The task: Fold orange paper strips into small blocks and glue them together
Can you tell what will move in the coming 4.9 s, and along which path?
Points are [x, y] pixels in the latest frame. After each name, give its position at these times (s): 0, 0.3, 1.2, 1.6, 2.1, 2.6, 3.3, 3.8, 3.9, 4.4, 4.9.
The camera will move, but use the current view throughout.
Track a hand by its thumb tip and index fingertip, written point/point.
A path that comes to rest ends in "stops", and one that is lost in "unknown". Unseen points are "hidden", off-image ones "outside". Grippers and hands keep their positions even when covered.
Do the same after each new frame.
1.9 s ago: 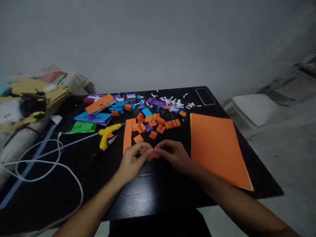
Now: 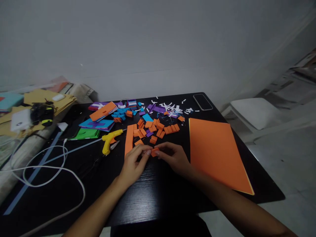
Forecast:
right hand: [154, 154]/[154, 150] [155, 154]/[155, 150] [155, 154]/[156, 152] [155, 155]/[156, 153] [154, 157]/[155, 154] [152, 158]/[153, 155] [154, 160]/[154, 147] [155, 154]/[154, 148] stops

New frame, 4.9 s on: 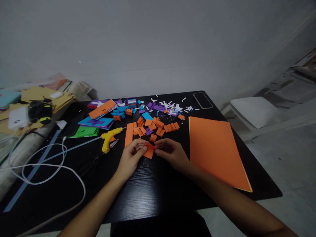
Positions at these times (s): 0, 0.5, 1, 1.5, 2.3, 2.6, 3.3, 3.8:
orange paper strip: [149, 151] [150, 150] [150, 150] [149, 150] [154, 150] stops
left hand: [148, 147]/[148, 144] [149, 147]/[148, 146] [145, 144]/[143, 141] [143, 142]/[140, 139] [146, 148]/[146, 141] [151, 150]/[150, 146] [152, 153]/[152, 152] [154, 153]/[153, 152]

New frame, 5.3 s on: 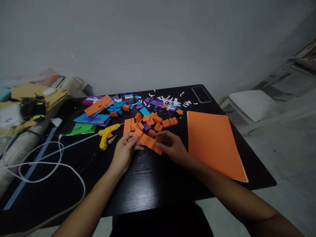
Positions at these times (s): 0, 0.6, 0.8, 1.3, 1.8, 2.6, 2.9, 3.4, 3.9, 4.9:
orange paper strip: [149, 142] [148, 141] [148, 141] [149, 143] [150, 144] [151, 146] [150, 145] [153, 149] stops
left hand: [141, 136]/[138, 136] [139, 136]/[138, 137] [139, 136]/[138, 137] [140, 136]/[139, 137] [141, 137]/[139, 137] [148, 145]/[145, 143] [151, 146]/[146, 143] [152, 149]/[147, 141] [149, 148]/[147, 140] [147, 149]/[150, 141]
right hand: [155, 145]/[154, 137] [155, 145]/[154, 137] [155, 145]/[155, 137] [154, 145]/[154, 137] [155, 146]/[153, 139] [154, 148]/[154, 146] [153, 149]/[152, 145] stops

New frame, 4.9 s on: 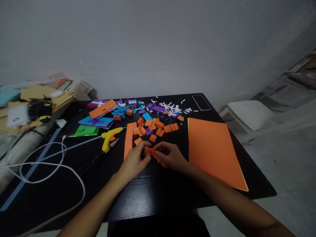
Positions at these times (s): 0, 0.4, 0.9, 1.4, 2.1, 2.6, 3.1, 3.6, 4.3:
left hand: [149, 153]/[151, 146] [153, 152]/[152, 147] [150, 154]/[152, 145] [150, 153]/[150, 145] [149, 151]/[150, 152] [151, 151]/[150, 152] [150, 152]/[150, 154] [150, 150]/[148, 152] [151, 149]/[148, 150]
right hand: [154, 152]/[153, 151] [154, 150]/[154, 149] [153, 152]/[153, 151] [156, 152]/[159, 146] [156, 152]/[152, 147] [157, 151]/[152, 147] [154, 154]/[151, 148] [154, 151]/[156, 145] [154, 151]/[157, 147]

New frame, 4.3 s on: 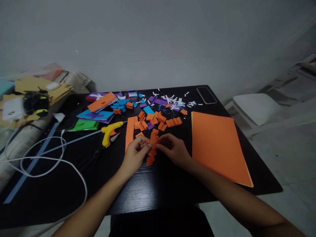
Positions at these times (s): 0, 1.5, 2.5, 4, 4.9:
left hand: [153, 144]/[150, 145] [153, 141]/[149, 145] [158, 150]/[158, 134] [155, 145]/[149, 144] [157, 146]/[154, 147]
right hand: [156, 146]/[158, 141] [154, 151]/[157, 140] [154, 151]/[154, 149] [155, 153]/[155, 149] [155, 149]/[158, 142]

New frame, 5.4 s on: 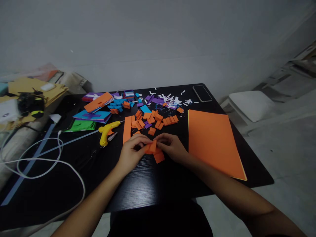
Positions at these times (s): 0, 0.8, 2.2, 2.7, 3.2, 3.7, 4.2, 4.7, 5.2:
orange paper strip: [154, 149] [153, 144] [149, 150] [150, 146] [152, 143] [150, 140] [151, 140] [151, 145] [151, 149]
left hand: [152, 144]/[153, 144] [155, 151]/[150, 139] [148, 141]/[148, 141] [150, 148]/[151, 133] [152, 143]/[149, 139] [149, 139]/[146, 138] [153, 144]/[149, 140] [153, 144]/[152, 139] [150, 143]/[149, 143]
right hand: [153, 144]/[153, 142] [157, 139]/[156, 136] [154, 150]/[150, 147] [154, 146]/[153, 144] [153, 146]/[155, 137] [151, 152]/[153, 144] [153, 144]/[154, 143] stops

